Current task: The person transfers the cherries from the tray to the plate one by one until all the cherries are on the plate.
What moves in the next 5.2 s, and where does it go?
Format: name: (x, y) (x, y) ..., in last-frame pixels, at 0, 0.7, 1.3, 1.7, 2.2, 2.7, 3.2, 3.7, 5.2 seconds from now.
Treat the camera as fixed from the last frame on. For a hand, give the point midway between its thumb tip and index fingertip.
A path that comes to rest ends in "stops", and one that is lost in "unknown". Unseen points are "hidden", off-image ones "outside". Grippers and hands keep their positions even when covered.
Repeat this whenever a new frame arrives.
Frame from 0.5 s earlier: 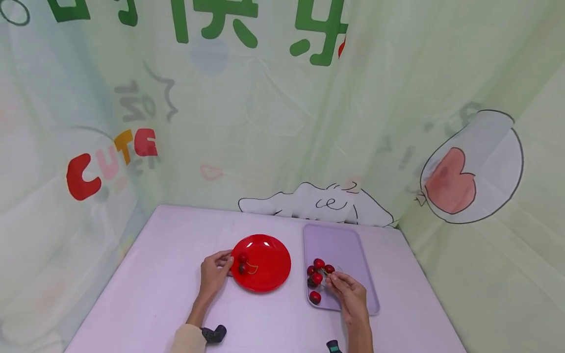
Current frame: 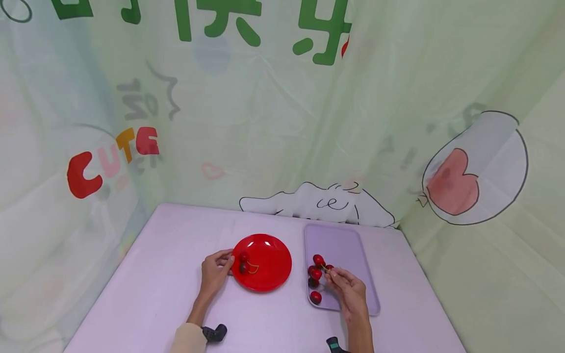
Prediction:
pair of red cherries: (317, 267) (314, 264) (307, 261) (303, 261) (297, 261) (294, 261) (287, 262) (278, 263) (262, 265)
right hand: (344, 270) (340, 266) (335, 264) (330, 262) (324, 261) (320, 261) (313, 262) (306, 261) (290, 261)

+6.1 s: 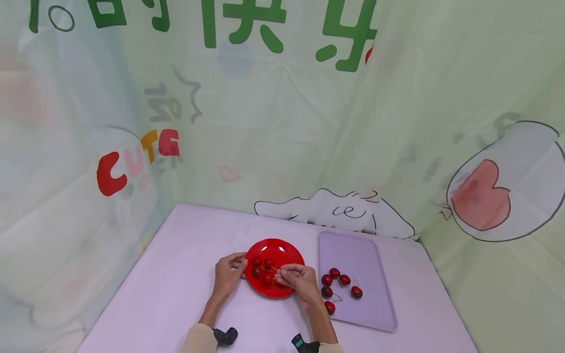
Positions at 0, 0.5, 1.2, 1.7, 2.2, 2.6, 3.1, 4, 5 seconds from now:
right hand: (294, 268) (291, 267) (292, 269) (291, 270) (300, 264) (313, 265) (331, 270) (358, 282) (357, 291)

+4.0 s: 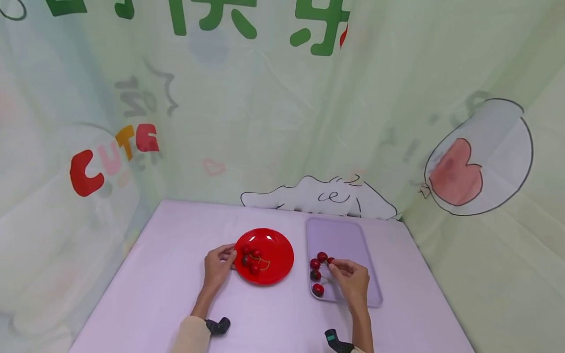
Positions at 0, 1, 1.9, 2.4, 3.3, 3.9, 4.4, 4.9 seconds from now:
right hand: (344, 263) (344, 271) (342, 279) (341, 279) (343, 275) stops

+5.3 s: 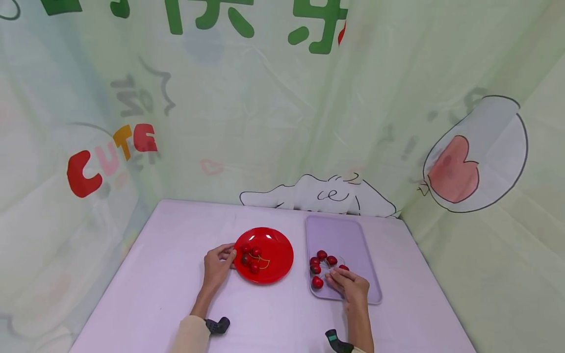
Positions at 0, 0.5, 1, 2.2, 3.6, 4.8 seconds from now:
pair of dark red cherries: (316, 276) (315, 274) (315, 272) (310, 270) (299, 265) (289, 263)
right hand: (345, 268) (344, 267) (343, 266) (338, 264) (330, 258) (319, 255)

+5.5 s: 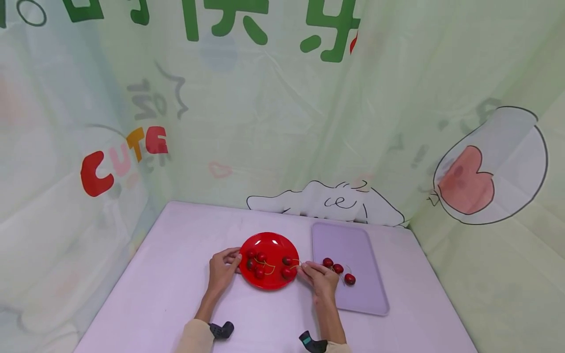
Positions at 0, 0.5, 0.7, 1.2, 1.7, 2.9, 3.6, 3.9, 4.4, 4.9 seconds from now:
pair of dark red cherries: (286, 268) (282, 268) (281, 270) (279, 270) (277, 269) (271, 270) stops
right hand: (318, 261) (314, 261) (313, 261) (311, 259) (307, 260) (300, 259) (298, 259) (301, 259) (312, 258) (328, 256)

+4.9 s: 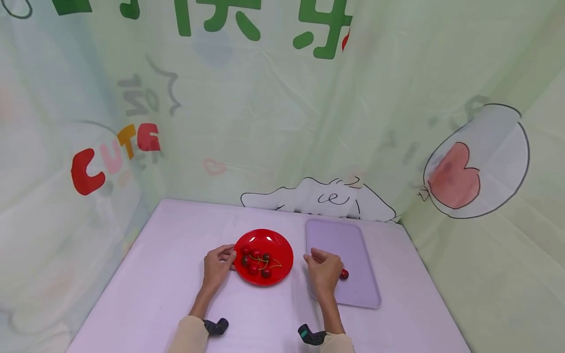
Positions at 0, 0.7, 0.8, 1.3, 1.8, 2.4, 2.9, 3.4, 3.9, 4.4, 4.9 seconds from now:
right hand: (322, 251) (355, 252) (357, 252) (355, 255) (355, 257) (354, 258) (357, 260) (359, 263) stops

